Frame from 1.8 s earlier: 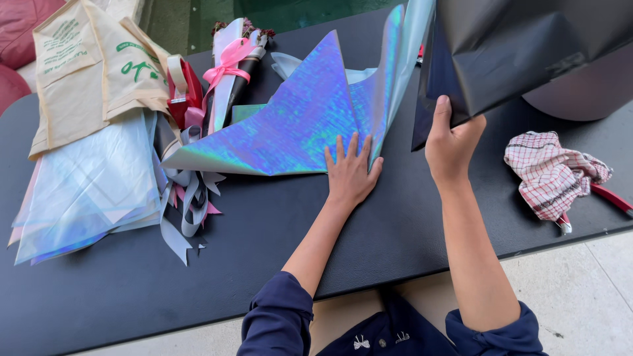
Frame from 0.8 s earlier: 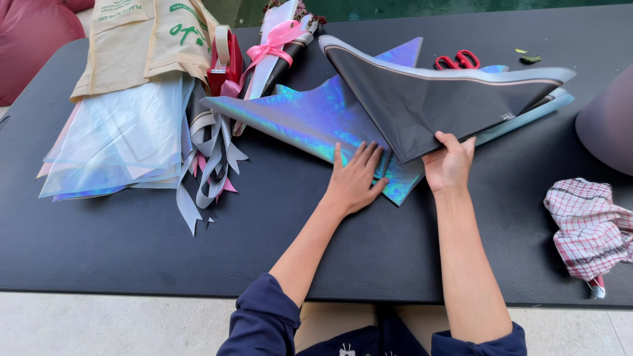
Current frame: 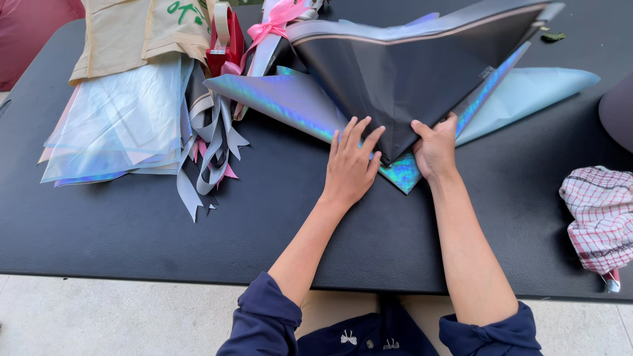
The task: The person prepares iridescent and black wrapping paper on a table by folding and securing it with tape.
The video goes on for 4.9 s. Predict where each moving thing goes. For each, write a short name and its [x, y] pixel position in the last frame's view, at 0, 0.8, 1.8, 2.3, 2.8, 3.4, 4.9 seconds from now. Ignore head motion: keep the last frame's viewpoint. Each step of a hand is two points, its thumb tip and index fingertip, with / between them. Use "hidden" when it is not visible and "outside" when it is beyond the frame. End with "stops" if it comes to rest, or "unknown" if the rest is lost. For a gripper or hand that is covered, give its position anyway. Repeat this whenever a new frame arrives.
black wrapping paper with pale border: [405, 84] [380, 91] [380, 98] [376, 94] [368, 98] [361, 99] [354, 98]
folded iridescent wrapping sheet: [287, 104] [291, 118] [289, 117] [284, 122] [282, 124] [275, 128] [270, 135]
folded iridescent wrapping sheet: [480, 99] [473, 91] [464, 102] [452, 92] [447, 98] [436, 105] [436, 103]
folded light blue wrapping sheet: [524, 97] [524, 97] [540, 83] [523, 53] [519, 78] [498, 71] [508, 61]
left hand: [374, 152]/[379, 131] [393, 158]/[387, 140] [403, 162]/[402, 141] [398, 160]/[399, 138] [401, 162]/[397, 139] [397, 161]/[394, 137] [397, 162]/[389, 135]
right hand: [414, 119]/[436, 99] [421, 128]/[424, 112] [468, 134]/[503, 115] [455, 121]/[464, 110] [449, 121]/[499, 114] [446, 121]/[487, 123] [450, 123]/[479, 91]

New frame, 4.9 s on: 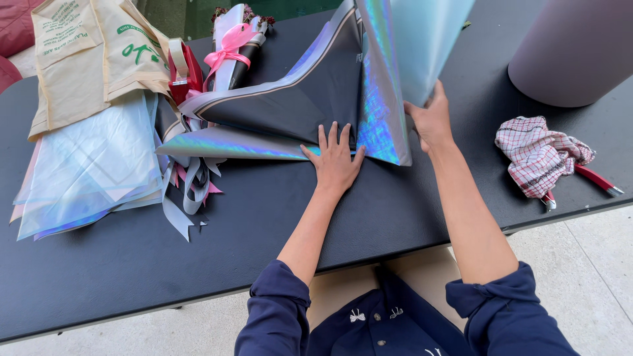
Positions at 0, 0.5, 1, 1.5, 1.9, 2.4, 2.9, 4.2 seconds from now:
black wrapping paper with pale border: [312, 99] [311, 101] [316, 95] [319, 93] [342, 97] [339, 93] [329, 89] [322, 88]
folded iridescent wrapping sheet: [242, 145] [244, 143] [246, 132] [243, 131] [252, 131] [258, 124] stops
folded iridescent wrapping sheet: [381, 89] [415, 90] [416, 95] [410, 90] [422, 88] [426, 86] [427, 90] [398, 95]
folded light blue wrapping sheet: [427, 44] [460, 62] stops
left hand: [361, 147]/[348, 126] [357, 149]/[349, 129] [342, 146]/[342, 127] [332, 134]/[322, 112] [329, 139]/[311, 120] [328, 134]/[310, 109] [347, 138]/[344, 112] [355, 136]/[346, 118]
right hand: [396, 104]/[412, 73] [415, 111]/[414, 86] [355, 138]/[355, 133] [354, 139]/[356, 133] [357, 148]/[358, 135] [356, 140]/[349, 125] [356, 144]/[351, 128] [399, 118]/[407, 110]

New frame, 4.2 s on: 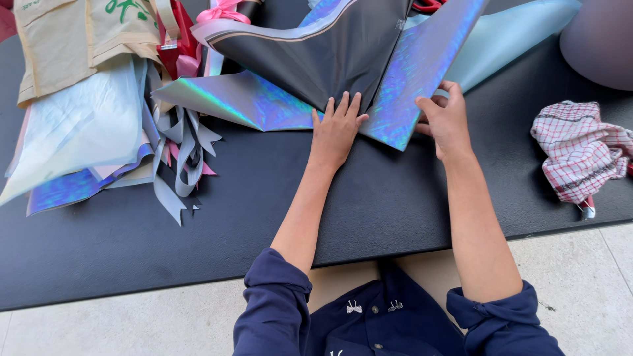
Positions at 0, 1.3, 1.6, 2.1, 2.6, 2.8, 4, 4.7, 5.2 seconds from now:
black wrapping paper with pale border: [331, 57] [348, 67] [347, 70] [329, 77] [325, 76] [325, 75] [304, 82] [304, 76] [311, 66]
folded iridescent wrapping sheet: [257, 102] [266, 110] [270, 119] [261, 127] [261, 126] [261, 125] [254, 122] [250, 123] [244, 120]
folded iridescent wrapping sheet: [420, 69] [434, 64] [435, 64] [420, 59] [422, 63] [430, 52] [394, 36] [390, 11] [383, 0]
folded light blue wrapping sheet: [500, 42] [500, 42] [500, 42] [500, 42] [485, 57] [482, 59] [480, 56] [455, 48] outside
left hand: [367, 116]/[358, 95] [379, 128]/[377, 110] [387, 126]/[382, 110] [387, 137]/[371, 107] [370, 124]/[363, 103] [370, 123]/[363, 103] [362, 114]/[353, 101] [369, 116]/[355, 99] [380, 125]/[362, 88]
right hand: [419, 98]/[429, 87] [397, 117]/[416, 83] [401, 116]/[413, 86] [395, 121]/[392, 87] [404, 110]/[394, 101] [404, 116]/[386, 102] [409, 120]/[391, 107] [417, 97]/[476, 72] [425, 96]/[462, 37]

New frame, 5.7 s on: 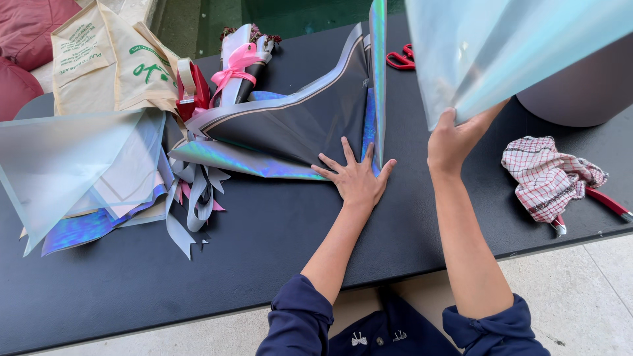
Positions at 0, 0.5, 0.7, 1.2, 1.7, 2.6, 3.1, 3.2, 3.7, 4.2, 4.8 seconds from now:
black wrapping paper with pale border: [312, 121] [284, 133] [306, 127] [308, 123] [293, 129] [282, 125] [313, 123] [315, 120] [324, 115] [326, 122] [325, 123]
folded iridescent wrapping sheet: [252, 163] [254, 165] [251, 165] [251, 164] [250, 164] [250, 159] [248, 165] [251, 164] [263, 164] stops
folded iridescent wrapping sheet: [377, 94] [426, 87] [448, 84] stops
folded light blue wrapping sheet: [485, 49] [359, 61] [393, 59] [431, 90] [426, 92] [413, 115] [428, 123] [430, 127] [434, 115] stops
left hand: [395, 162]/[370, 147] [377, 169]/[371, 147] [387, 166]/[369, 143] [369, 162]/[342, 144] [332, 147]/[327, 140] [330, 137]/[322, 123] [365, 154]/[344, 143] [365, 156]/[344, 144] [368, 160]/[356, 131] [365, 181]/[360, 174] [368, 186]/[363, 175]
right hand: [456, 108]/[512, 85] [365, 134]/[397, 85] [395, 137]/[433, 86] [404, 140]/[441, 112] [399, 140]/[438, 118] [385, 160]/[416, 145] [389, 163]/[388, 183] [395, 161]/[398, 176] [393, 169]/[387, 157] [392, 170]/[387, 165] [393, 176]/[382, 172]

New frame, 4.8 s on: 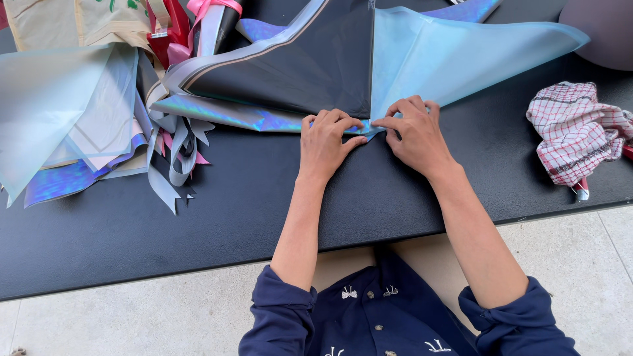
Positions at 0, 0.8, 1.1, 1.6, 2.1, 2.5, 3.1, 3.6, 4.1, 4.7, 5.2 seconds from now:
black wrapping paper with pale border: [316, 64] [323, 59] [351, 52] [344, 53] [342, 60] [343, 59] [345, 60] [348, 60] [341, 52] stops
folded iridescent wrapping sheet: [247, 116] [247, 113] [255, 104] [254, 104] [249, 107] [250, 107] [249, 108] [249, 108] [247, 113] stops
folded light blue wrapping sheet: [445, 59] [448, 63] [465, 66] [462, 66] [459, 64] [460, 62] [455, 64] [454, 66] outside stops
left hand: [365, 140]/[359, 127] [367, 140]/[363, 135] [367, 138]/[359, 135] [365, 132]/[354, 112] [370, 137]/[352, 108] [370, 135]/[350, 107] [364, 124]/[362, 119] [365, 122]/[365, 118] [297, 82]/[302, 75] [156, 72]/[166, 63] [135, 63]/[169, 55]
right hand: [394, 129]/[381, 125] [380, 116]/[366, 115] [377, 119]/[371, 122] [371, 128]/[368, 125] [371, 129]/[367, 128] [373, 124]/[364, 119] [382, 120]/[371, 117] [385, 117]/[374, 115] [328, 64]/[318, 70] [189, 43]/[192, 40] [158, 31]/[175, 37]

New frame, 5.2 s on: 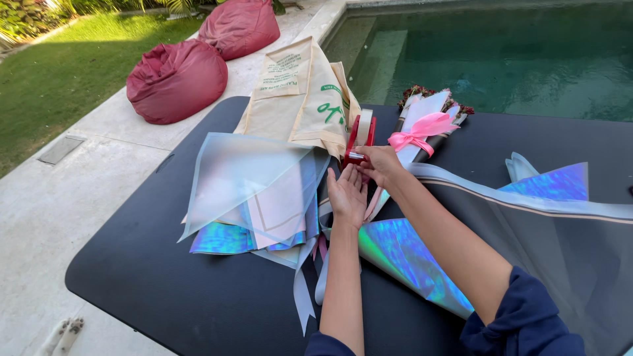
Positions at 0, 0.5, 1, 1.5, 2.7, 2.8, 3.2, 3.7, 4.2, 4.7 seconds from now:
black wrapping paper with pale border: [559, 252] [559, 252] [559, 252] [559, 252] [568, 259] [567, 260] [560, 250] [553, 251] [550, 257] [548, 243]
folded iridescent wrapping sheet: [401, 255] [401, 255] [401, 255] [401, 255] [401, 255] [401, 255] [401, 255] [401, 255] [401, 255] [414, 257]
piece of clear tape: [354, 158] [350, 180] [384, 169] [526, 244] [616, 344] outside [567, 337] hidden hidden hidden
left hand: [328, 169]/[349, 165] [336, 166]/[344, 169] [372, 159]/[374, 154] [511, 229]/[513, 230] outside/[590, 347] [597, 344]/[585, 338] [575, 309]/[577, 313] [604, 355]/[596, 336] [555, 336]/[571, 335] [553, 322]/[561, 291]
right hand: [356, 150]/[363, 155] [338, 163]/[341, 165] [387, 173]/[388, 175] [540, 247]/[592, 207] outside [625, 355]/outside [589, 344]/[591, 346] [575, 329]/[596, 347] outside/[630, 301] [553, 328]/[569, 293]

